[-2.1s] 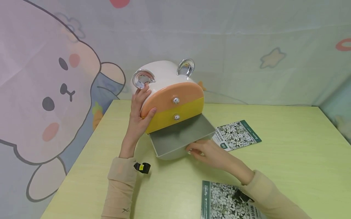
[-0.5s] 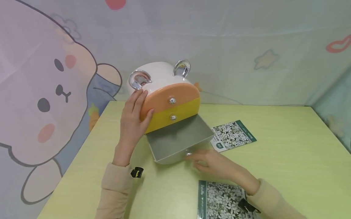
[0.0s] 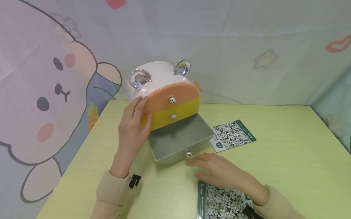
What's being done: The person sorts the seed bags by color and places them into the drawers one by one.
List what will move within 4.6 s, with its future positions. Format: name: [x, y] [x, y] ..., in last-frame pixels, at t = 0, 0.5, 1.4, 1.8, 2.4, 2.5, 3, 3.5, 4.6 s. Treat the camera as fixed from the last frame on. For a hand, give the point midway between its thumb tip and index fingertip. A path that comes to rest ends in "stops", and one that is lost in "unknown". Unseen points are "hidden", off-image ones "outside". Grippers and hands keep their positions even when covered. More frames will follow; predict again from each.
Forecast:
green seed packet with white flowers: [225, 202] [225, 202] [225, 202] [225, 202] [225, 202] [225, 202] [228, 200] [228, 200] [229, 188]
left hand: [149, 106] [158, 122] [203, 174] [214, 199] [219, 204] [218, 204] [217, 203] [217, 205] [217, 190]
right hand: [189, 166] [196, 177] [214, 198] [223, 207] [228, 207] [229, 206] [231, 206] [233, 208] [235, 194]

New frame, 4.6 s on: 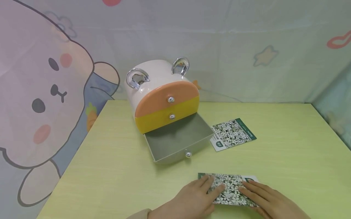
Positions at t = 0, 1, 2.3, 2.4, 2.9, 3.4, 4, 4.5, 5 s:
green seed packet with white flowers: [229, 189] [223, 174] [191, 147] [188, 146] [183, 145] [179, 141] [176, 135] [175, 133] [177, 136]
left hand: [217, 190] [210, 179] [173, 154] [172, 153] [170, 150] [173, 147] [170, 141] [169, 139] [171, 140]
right hand: [236, 194] [239, 173] [218, 140] [215, 139] [206, 137] [200, 136] [193, 131] stops

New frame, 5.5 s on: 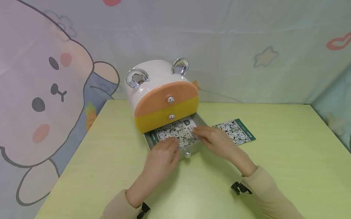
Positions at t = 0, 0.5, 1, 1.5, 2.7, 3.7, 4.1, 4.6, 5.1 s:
green seed packet with white flowers: [234, 133] [234, 133] [234, 133] [234, 133] [234, 133] [228, 133] [228, 133] [232, 137] [235, 141]
left hand: [178, 143] [187, 147] [200, 152] [214, 156] [226, 146] [223, 141] [223, 141] [226, 142] [227, 143]
right hand: [193, 133] [200, 140] [206, 148] [217, 154] [234, 146] [231, 137] [233, 137] [241, 139] [250, 139]

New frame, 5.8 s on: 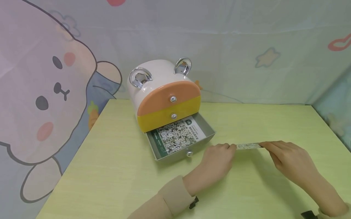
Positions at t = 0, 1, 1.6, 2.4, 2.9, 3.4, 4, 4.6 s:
green seed packet with white flowers: [239, 147] [227, 155] [204, 150] [185, 145] [181, 139] [178, 134] [178, 135] [178, 137]
left hand: [224, 151] [213, 161] [193, 157] [177, 151] [175, 145] [174, 141] [173, 142] [167, 136]
right hand: [258, 145] [248, 152] [229, 147] [209, 140] [204, 136] [200, 132] [199, 134] [200, 138]

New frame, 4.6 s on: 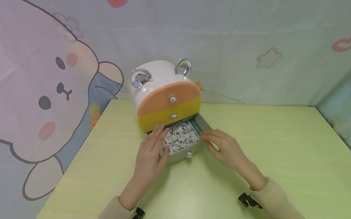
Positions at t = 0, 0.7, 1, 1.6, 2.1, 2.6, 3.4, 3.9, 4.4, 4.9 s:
left hand: [167, 136] [153, 122] [150, 117] [148, 108] [148, 103] [148, 102] unknown
right hand: [200, 139] [195, 154] [192, 154] [188, 154] [187, 154] [187, 154] [186, 154] [185, 151] [183, 148] [182, 146]

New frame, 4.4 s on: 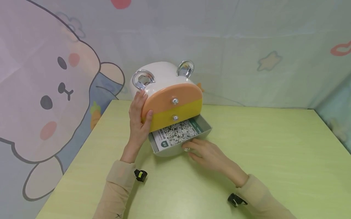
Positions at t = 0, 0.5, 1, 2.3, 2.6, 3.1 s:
right hand: [184, 148] [182, 146] [182, 144] [178, 139] stops

